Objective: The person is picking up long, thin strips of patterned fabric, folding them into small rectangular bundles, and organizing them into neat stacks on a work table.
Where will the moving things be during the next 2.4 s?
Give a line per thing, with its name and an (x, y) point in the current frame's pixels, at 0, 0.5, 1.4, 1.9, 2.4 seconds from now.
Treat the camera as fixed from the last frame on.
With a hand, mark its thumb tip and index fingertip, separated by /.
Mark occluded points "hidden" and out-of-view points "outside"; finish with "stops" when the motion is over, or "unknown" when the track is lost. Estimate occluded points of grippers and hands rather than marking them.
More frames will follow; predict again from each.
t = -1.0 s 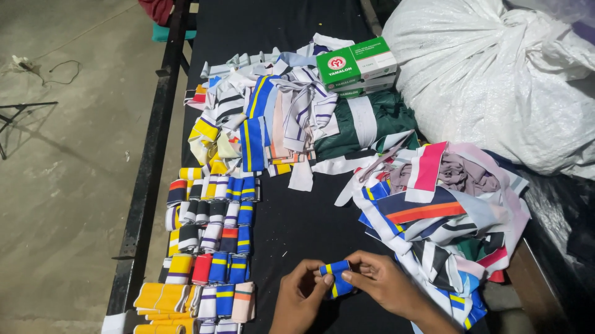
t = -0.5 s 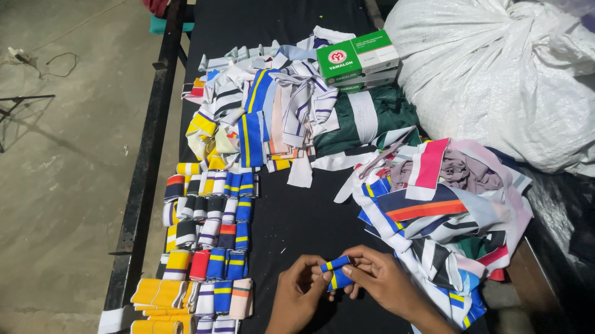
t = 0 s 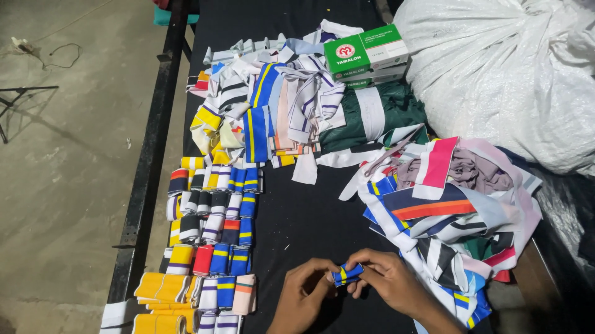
blue fabric bundle with yellow stripe: (347, 275) (343, 271) (199, 300) (206, 295) (206, 295)
right hand: (351, 269)/(345, 271) (353, 268)/(347, 267) (201, 294)/(192, 281) (219, 286)/(205, 279) (315, 196)/(307, 183)

